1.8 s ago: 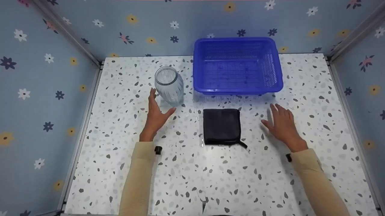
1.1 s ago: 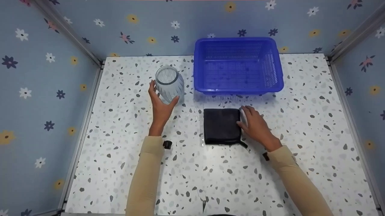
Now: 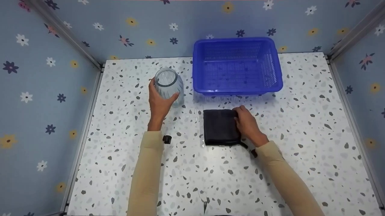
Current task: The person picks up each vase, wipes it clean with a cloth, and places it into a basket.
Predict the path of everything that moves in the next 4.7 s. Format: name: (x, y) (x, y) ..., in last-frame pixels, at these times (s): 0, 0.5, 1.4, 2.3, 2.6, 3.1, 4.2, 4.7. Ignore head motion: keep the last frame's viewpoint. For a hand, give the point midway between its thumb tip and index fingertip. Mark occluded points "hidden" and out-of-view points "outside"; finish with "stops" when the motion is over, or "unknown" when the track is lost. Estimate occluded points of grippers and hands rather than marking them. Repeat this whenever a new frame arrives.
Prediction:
clear ribbed glass vase: (170, 86) (174, 90) (187, 98) (202, 107) (207, 109) (214, 112) (218, 112) (219, 111)
dark gray cloth: (222, 127) (222, 127) (222, 119) (221, 117) (223, 117) (231, 115) (234, 113) (235, 114)
left hand: (162, 82) (168, 86) (181, 96) (196, 105) (201, 108) (209, 109) (212, 110) (214, 109)
right hand: (230, 111) (231, 111) (233, 102) (229, 98) (229, 96) (231, 93) (231, 105) (231, 105)

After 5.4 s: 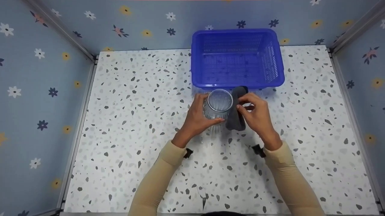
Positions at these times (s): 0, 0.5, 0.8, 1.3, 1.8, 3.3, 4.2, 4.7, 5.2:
dark gray cloth: (235, 110) (235, 111) (234, 113) (233, 115) (234, 118) (234, 117) (234, 110) stops

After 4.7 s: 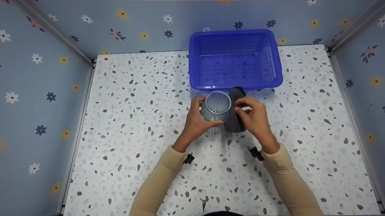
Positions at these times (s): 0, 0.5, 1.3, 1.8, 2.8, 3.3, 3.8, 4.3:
dark gray cloth: (233, 112) (234, 112) (233, 119) (231, 124) (234, 115) (234, 108) (234, 107) (234, 112)
right hand: (230, 103) (230, 103) (231, 108) (227, 112) (232, 104) (231, 97) (232, 97) (232, 101)

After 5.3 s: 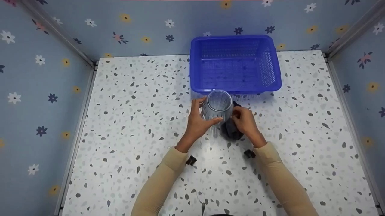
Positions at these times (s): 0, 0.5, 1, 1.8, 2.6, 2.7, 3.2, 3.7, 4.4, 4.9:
dark gray cloth: (232, 124) (234, 113) (234, 111) (233, 119) (232, 126) (232, 126) (234, 116) (234, 112) (234, 116) (231, 125)
right hand: (227, 112) (232, 103) (231, 101) (231, 108) (227, 114) (227, 114) (232, 106) (231, 100) (232, 105) (227, 114)

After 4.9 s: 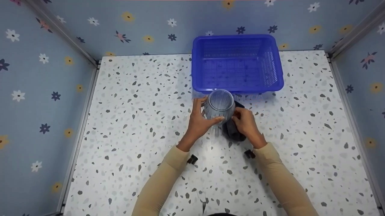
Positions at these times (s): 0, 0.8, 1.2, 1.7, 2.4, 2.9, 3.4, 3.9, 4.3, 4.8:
dark gray cloth: (233, 125) (236, 115) (235, 111) (235, 111) (235, 118) (233, 125) (233, 124) (235, 112) stops
right hand: (228, 113) (234, 103) (233, 101) (232, 100) (233, 106) (227, 113) (229, 110) (233, 101) stops

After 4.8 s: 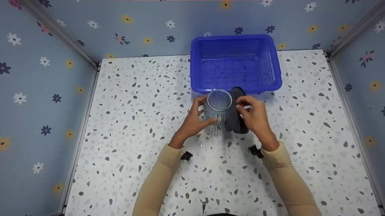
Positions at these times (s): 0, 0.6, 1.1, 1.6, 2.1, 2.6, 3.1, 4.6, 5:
dark gray cloth: (234, 112) (232, 115) (232, 115) (232, 113) (232, 115) (231, 124) (230, 125) (232, 115) (232, 115)
right hand: (232, 102) (230, 104) (229, 105) (229, 102) (231, 105) (229, 111) (226, 116) (230, 101) (231, 103)

